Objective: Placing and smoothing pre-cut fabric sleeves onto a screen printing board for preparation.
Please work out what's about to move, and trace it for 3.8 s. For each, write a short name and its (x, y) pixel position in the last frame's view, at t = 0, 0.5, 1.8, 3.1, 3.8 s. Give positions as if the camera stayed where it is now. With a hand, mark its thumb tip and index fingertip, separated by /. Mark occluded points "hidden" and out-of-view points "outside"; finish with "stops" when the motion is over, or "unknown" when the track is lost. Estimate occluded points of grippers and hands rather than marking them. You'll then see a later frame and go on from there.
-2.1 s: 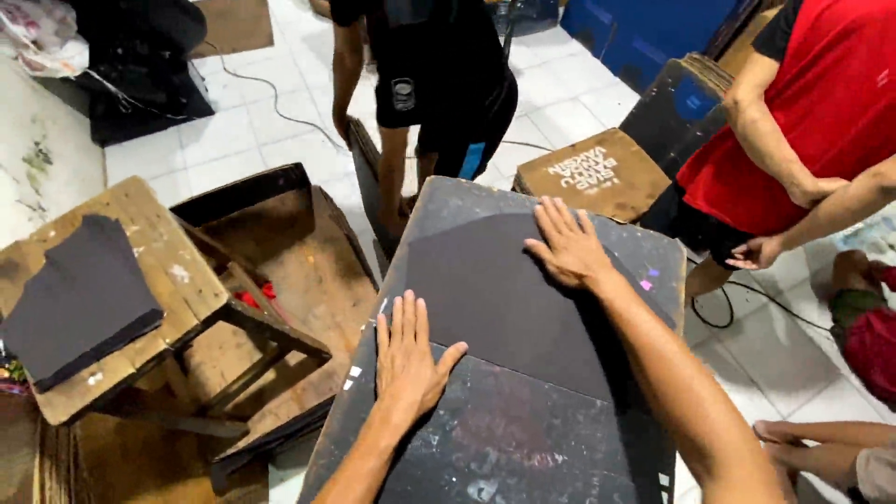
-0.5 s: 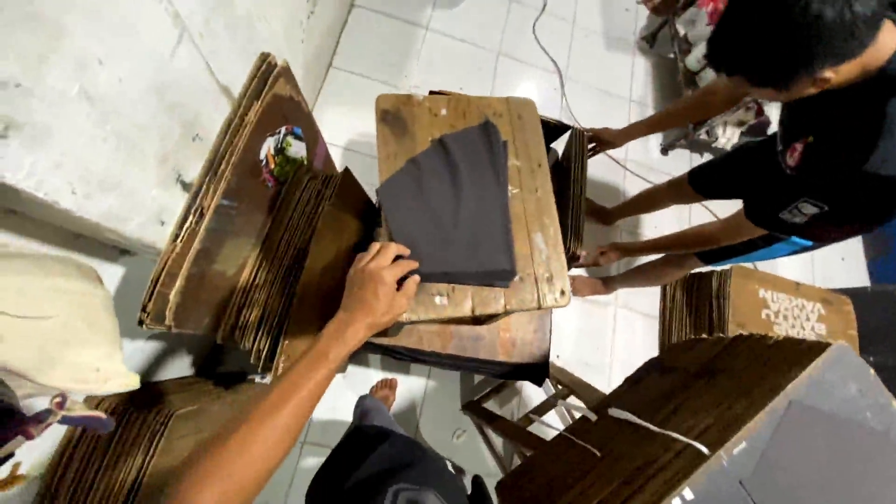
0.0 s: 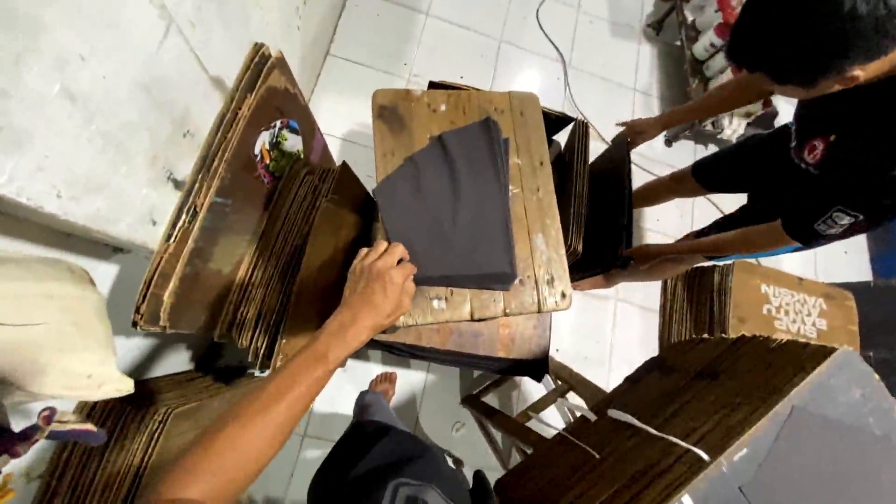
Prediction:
dark gray fabric sleeve: (451, 207) (453, 204) (476, 434) outside outside
left hand: (409, 278)/(411, 277) (405, 250)/(420, 255) (238, 488)/(246, 487) (425, 402)/(421, 393) (519, 471)/(515, 454)

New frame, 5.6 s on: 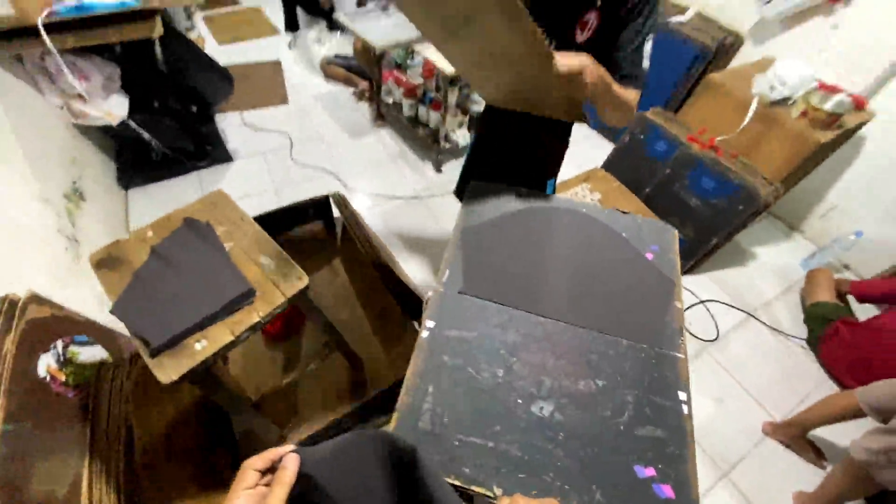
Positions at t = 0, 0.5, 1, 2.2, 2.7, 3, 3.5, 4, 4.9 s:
dark gray fabric sleeve: (367, 473) outside outside (550, 492) (540, 492) (546, 483) (613, 402) (620, 180) (575, 224)
left hand: (294, 457)/(293, 449) (264, 489)/(269, 481) (258, 489)/(266, 481) (431, 416)/(431, 422) (426, 434)/(419, 434) (431, 420)/(430, 424) (455, 320)/(460, 319) (522, 115)/(521, 114) (492, 231)/(489, 220)

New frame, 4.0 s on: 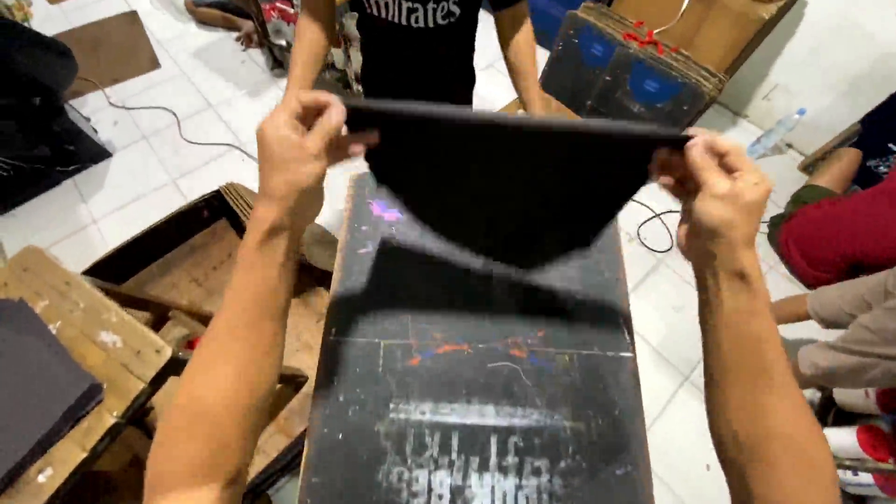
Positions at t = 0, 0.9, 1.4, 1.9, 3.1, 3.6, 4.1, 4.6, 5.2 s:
dark gray fabric sleeve: (504, 179) (478, 215) (477, 150) (479, 213) (475, 257) (477, 265) stops
left hand: (344, 108)/(342, 107) (374, 247)/(370, 231) (368, 172)/(362, 149) (367, 239)/(362, 217) (359, 313)/(362, 304) (357, 329)/(360, 320) (348, 311)/(341, 301) (376, 242)/(365, 241) (371, 245)/(360, 245)
right hand: (692, 141)/(687, 138) (582, 264)/(586, 250) (599, 183)/(599, 159) (583, 254)/(586, 225) (599, 330)/(598, 315) (601, 343)/(599, 326) (608, 328)/(612, 315) (588, 256)/(596, 259) (601, 259)/(606, 263)

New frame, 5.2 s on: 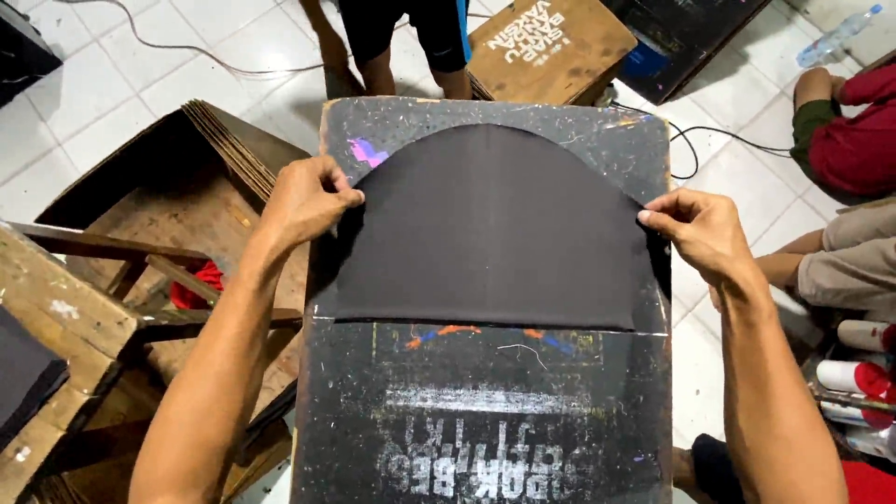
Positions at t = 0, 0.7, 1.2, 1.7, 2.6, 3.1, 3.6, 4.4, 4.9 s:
left hand: (355, 198)/(341, 201) (350, 205)/(337, 206) (341, 207)/(329, 210) (339, 199)/(325, 208) (478, 392)/(471, 316) (414, 362)/(397, 293) (300, 356)/(271, 287) (235, 325)/(199, 283) (231, 252)/(191, 209)
right hand: (641, 214)/(646, 219) (648, 218)/(651, 224) (646, 219)/(650, 223) (649, 218)/(654, 224) (531, 372)/(539, 307) (615, 344)/(652, 293) (573, 261)/(608, 212) (363, 380)/(350, 306) (341, 336)/(332, 273)

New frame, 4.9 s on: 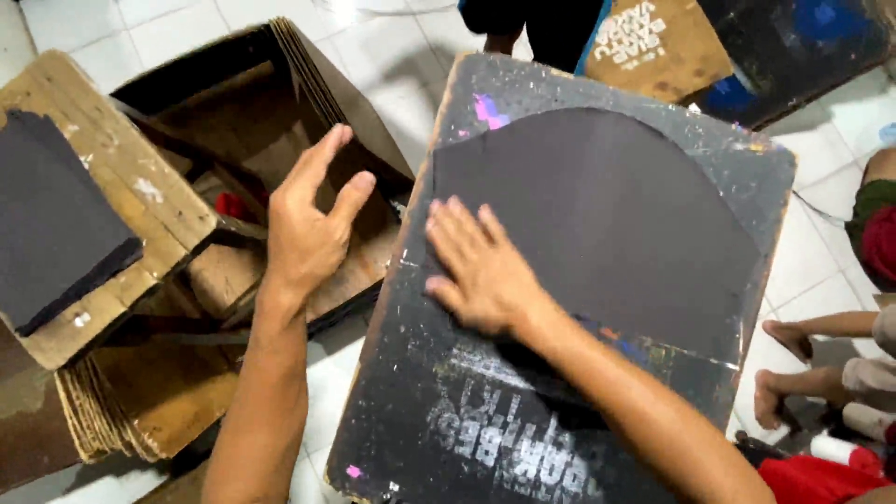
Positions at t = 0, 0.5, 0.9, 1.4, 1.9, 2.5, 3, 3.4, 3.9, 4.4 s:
left hand: (370, 177)/(341, 124) (584, 215)/(579, 145) (557, 217)/(511, 140) (555, 214)/(511, 140) (554, 212)/(508, 141) (557, 215)/(510, 144) (551, 212)/(510, 144) (523, 245)/(476, 178) (532, 241)/(492, 188) (561, 235)/(516, 173)
right hand: (423, 288)/(426, 224) (423, 372)/(412, 319) (544, 210)/(578, 164) (691, 247)/(725, 219) (735, 246)/(753, 244) (713, 231)/(721, 222) (679, 260)/(731, 239) (630, 245)/(687, 210) (535, 193)/(555, 144) (703, 255)/(742, 220)

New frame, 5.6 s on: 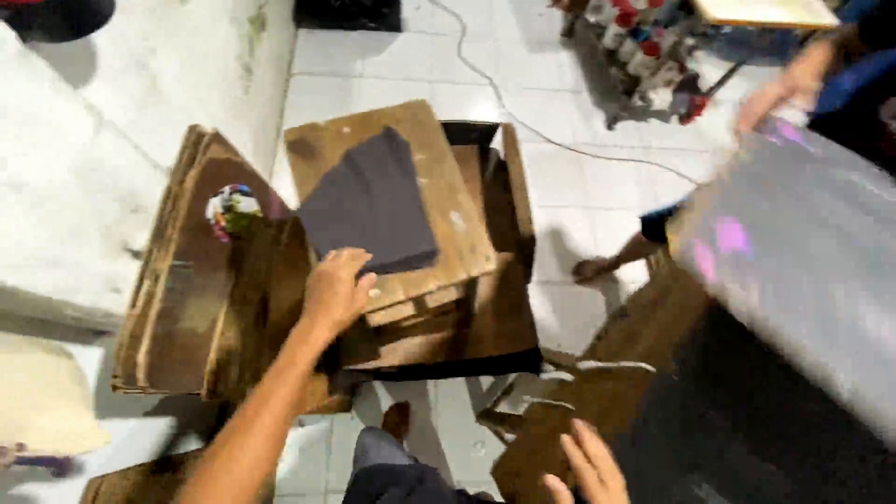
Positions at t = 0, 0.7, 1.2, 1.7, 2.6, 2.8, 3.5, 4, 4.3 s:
dark gray fabric sleeve: (372, 207) (377, 213) (356, 183) (397, 224) (851, 487) outside (831, 355) (816, 385) (809, 397)
left hand: (371, 277)/(369, 257) (339, 240)/(345, 240) (261, 109)/(291, 119) (293, 135)/(303, 131) (864, 355)/(852, 344) outside (763, 315)/(778, 301) (720, 365)/(738, 356) (716, 379)/(735, 374)
right hand: (549, 471)/(563, 437) (431, 331)/(439, 301) (414, 203)/(411, 185) (592, 316)/(597, 303) outside outside outside outside outside

